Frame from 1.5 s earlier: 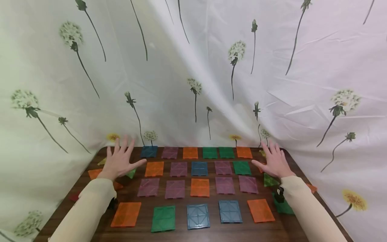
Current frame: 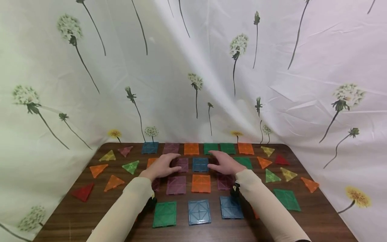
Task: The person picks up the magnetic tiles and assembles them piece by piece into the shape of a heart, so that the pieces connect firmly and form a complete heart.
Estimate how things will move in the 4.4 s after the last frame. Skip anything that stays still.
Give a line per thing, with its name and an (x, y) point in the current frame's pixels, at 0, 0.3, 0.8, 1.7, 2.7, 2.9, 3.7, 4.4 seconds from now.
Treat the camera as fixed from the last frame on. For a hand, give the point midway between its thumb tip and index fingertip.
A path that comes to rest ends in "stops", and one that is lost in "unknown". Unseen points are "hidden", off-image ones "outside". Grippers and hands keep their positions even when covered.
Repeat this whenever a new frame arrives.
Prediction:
left hand: (173, 161) (174, 163) (177, 163) (175, 162) (175, 162) (174, 162) (172, 165) (174, 181)
right hand: (201, 158) (198, 161) (195, 162) (193, 175) (193, 184) stops

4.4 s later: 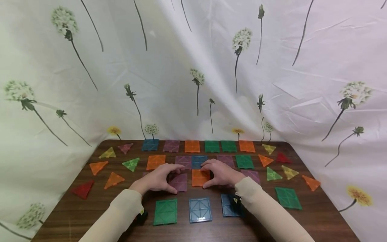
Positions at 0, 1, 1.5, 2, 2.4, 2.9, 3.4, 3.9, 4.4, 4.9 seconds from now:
left hand: (174, 179) (179, 177) (179, 176) (181, 173) (181, 156) (182, 145) (186, 143) stops
right hand: (193, 179) (193, 179) (193, 178) (193, 176) (195, 159) (199, 147) (200, 144) stops

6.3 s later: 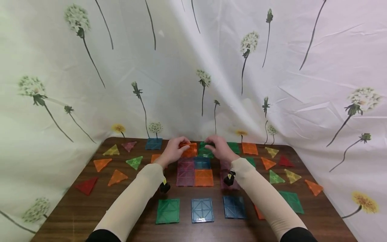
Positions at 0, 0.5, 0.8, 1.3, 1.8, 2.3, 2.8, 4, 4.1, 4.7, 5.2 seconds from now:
left hand: (183, 145) (178, 146) (178, 146) (178, 145) (180, 145) (182, 145) (181, 146) (150, 140) (150, 140) (150, 139) (146, 135)

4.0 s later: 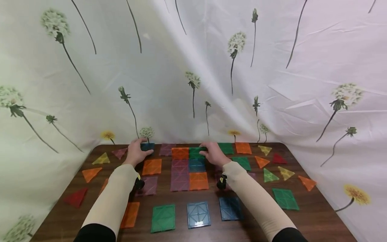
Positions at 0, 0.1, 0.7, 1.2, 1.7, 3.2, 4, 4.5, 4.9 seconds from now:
blue square tile: (148, 148) (148, 147) (148, 147) (146, 145) (149, 146) (171, 159) (171, 160) stops
left hand: (142, 145) (142, 145) (142, 145) (137, 140) (142, 141) (164, 158) (165, 152) stops
right hand: (191, 151) (191, 151) (190, 151) (191, 151) (191, 151) (191, 152) (191, 151) (205, 145) (214, 146)

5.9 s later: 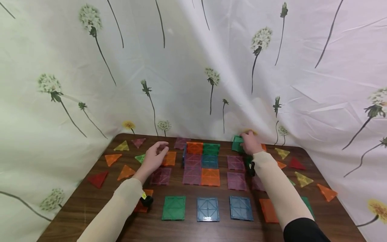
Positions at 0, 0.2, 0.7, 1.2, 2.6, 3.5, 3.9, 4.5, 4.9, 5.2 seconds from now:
green square tile: (238, 144) (240, 142) (237, 145) (227, 155) (220, 153) (222, 152) (222, 156) stops
purple square tile: (181, 143) (181, 143) (181, 143) (181, 143) (183, 142) (173, 137) (172, 138) (174, 156) (176, 167) (180, 171)
left hand: (161, 145) (160, 145) (163, 142) (167, 140) (173, 139) (165, 134) (164, 137) (164, 155) (164, 168) (168, 174)
right hand: (233, 140) (233, 138) (232, 142) (221, 152) (212, 155) (213, 155) (211, 155) (212, 155) (215, 156) (215, 157)

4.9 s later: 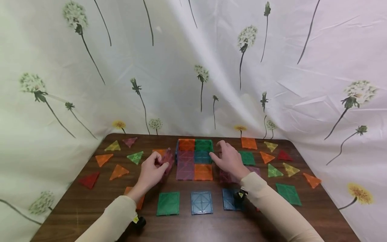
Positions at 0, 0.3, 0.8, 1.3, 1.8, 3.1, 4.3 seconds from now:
purple square tile: (167, 160) (172, 164) (176, 164) stops
orange square tile: (249, 143) (249, 143) (249, 143) (249, 143) (249, 143) (248, 142) (241, 143)
left hand: (156, 163) (160, 168) (167, 170) (171, 168) (171, 157) (151, 156) (154, 154)
right hand: (206, 150) (206, 152) (208, 153) (208, 154) (227, 147) (240, 139) (236, 141)

